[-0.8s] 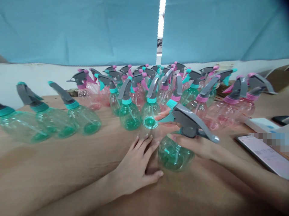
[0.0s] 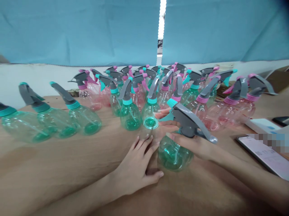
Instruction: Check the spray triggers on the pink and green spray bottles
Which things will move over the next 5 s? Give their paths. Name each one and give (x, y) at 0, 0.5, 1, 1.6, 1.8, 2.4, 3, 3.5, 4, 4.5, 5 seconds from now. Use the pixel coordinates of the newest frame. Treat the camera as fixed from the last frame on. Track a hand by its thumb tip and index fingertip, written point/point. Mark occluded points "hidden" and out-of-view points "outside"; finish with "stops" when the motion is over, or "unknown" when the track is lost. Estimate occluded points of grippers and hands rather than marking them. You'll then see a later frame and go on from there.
green spray bottle with grey head: (177, 145) (177, 145) (178, 144) (178, 145) (179, 146) (177, 144) (170, 149) (142, 157) (108, 145) (99, 124) (102, 119)
right hand: (169, 134)/(158, 116) (168, 134)/(158, 114) (169, 134)/(158, 115) (171, 134)/(166, 123) (170, 133)/(169, 127) (166, 129)/(158, 111) (156, 137)/(149, 115) (113, 151)/(113, 128) (89, 143)/(103, 136) (88, 119)/(98, 114) (91, 112)/(96, 103)

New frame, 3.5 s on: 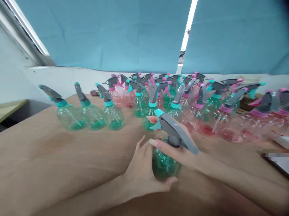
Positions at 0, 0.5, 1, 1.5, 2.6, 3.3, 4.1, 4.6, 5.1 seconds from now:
green spray bottle with grey head: (169, 152) (136, 138) (129, 120) (129, 116) (131, 112) stops
green spray bottle with grey head: (152, 112) (152, 112) (152, 112) (152, 112) (152, 112) (151, 114) (171, 153) (220, 172) (215, 156)
left hand: (173, 178)/(166, 139) (140, 156)/(132, 128) (120, 145)/(118, 132) (119, 145)/(119, 135) (121, 146)/(121, 136) (120, 153)/(120, 142) (172, 182)/(160, 138) outside/(209, 152) (230, 199)/(211, 141)
right hand: (152, 140)/(151, 122) (127, 133)/(137, 128) (121, 114)/(129, 111) (123, 109)/(127, 102) (155, 115)/(156, 110) (145, 116)/(154, 107) (178, 176)/(163, 143) (230, 193)/(218, 156) unknown

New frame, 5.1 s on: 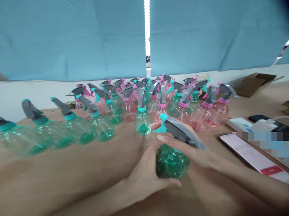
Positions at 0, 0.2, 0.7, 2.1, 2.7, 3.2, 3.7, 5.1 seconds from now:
green spray bottle with grey head: (174, 153) (169, 149) (163, 142) stops
left hand: (186, 190)/(171, 139) (171, 182)/(160, 142) (159, 172)/(154, 144) (158, 169)/(155, 146) stops

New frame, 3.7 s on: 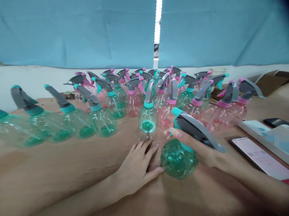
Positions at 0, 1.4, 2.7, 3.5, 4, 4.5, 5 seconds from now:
right hand: (170, 131)/(180, 140) (167, 138)/(163, 125) (167, 136)/(165, 129) (170, 134)/(166, 131) (169, 138)/(164, 123) (168, 138)/(167, 139) (168, 138)/(168, 137)

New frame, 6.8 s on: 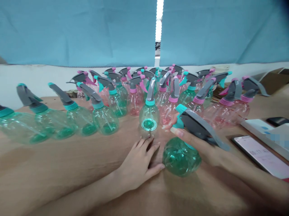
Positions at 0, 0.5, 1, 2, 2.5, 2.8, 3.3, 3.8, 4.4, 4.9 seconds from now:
green spray bottle with grey head: (184, 149) (183, 149) (183, 149) (184, 149) (185, 149) (186, 150) (186, 151) (185, 152) (152, 142) (124, 122)
left hand: (164, 167)/(160, 144) (164, 168)/(160, 144) (164, 167)/(160, 144) (164, 167)/(160, 144) (164, 167)/(160, 144) (163, 166)/(160, 144) (164, 166)/(160, 144) (164, 166)/(160, 144) (129, 165)/(134, 161) (115, 167)/(118, 168)
right hand: (170, 130)/(172, 130) (170, 133)/(163, 119) (171, 132)/(162, 117) (173, 133)/(165, 122) (177, 133)/(183, 145) (180, 136)/(183, 142) (170, 131)/(165, 117) (189, 149)/(181, 124) (153, 145)/(155, 132) (120, 120)/(131, 120)

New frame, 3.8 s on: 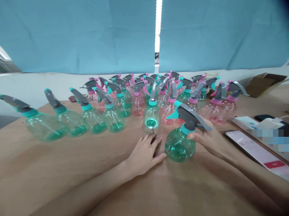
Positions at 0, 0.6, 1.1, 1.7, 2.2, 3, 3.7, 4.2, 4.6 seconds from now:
green spray bottle with grey head: (182, 139) (156, 133) (131, 119) (132, 115) (131, 114) (133, 112) stops
green spray bottle with grey head: (152, 112) (152, 112) (152, 112) (152, 112) (152, 112) (151, 111) (164, 124) (172, 133) (172, 136)
left hand: (166, 156)/(162, 139) (137, 155)/(140, 152) (126, 155)/(128, 157) (126, 154)/(129, 151) (126, 153)/(129, 151) (127, 150)/(130, 146) (141, 142)/(142, 139) (144, 132)/(146, 126) (161, 147)/(157, 130)
right hand: (185, 134)/(179, 118) (157, 135)/(158, 126) (128, 118)/(137, 117) (129, 113)/(133, 109) (132, 117)/(135, 105) (145, 112)/(154, 108) (160, 130)/(164, 118) (172, 140)/(171, 129) (180, 147)/(169, 132)

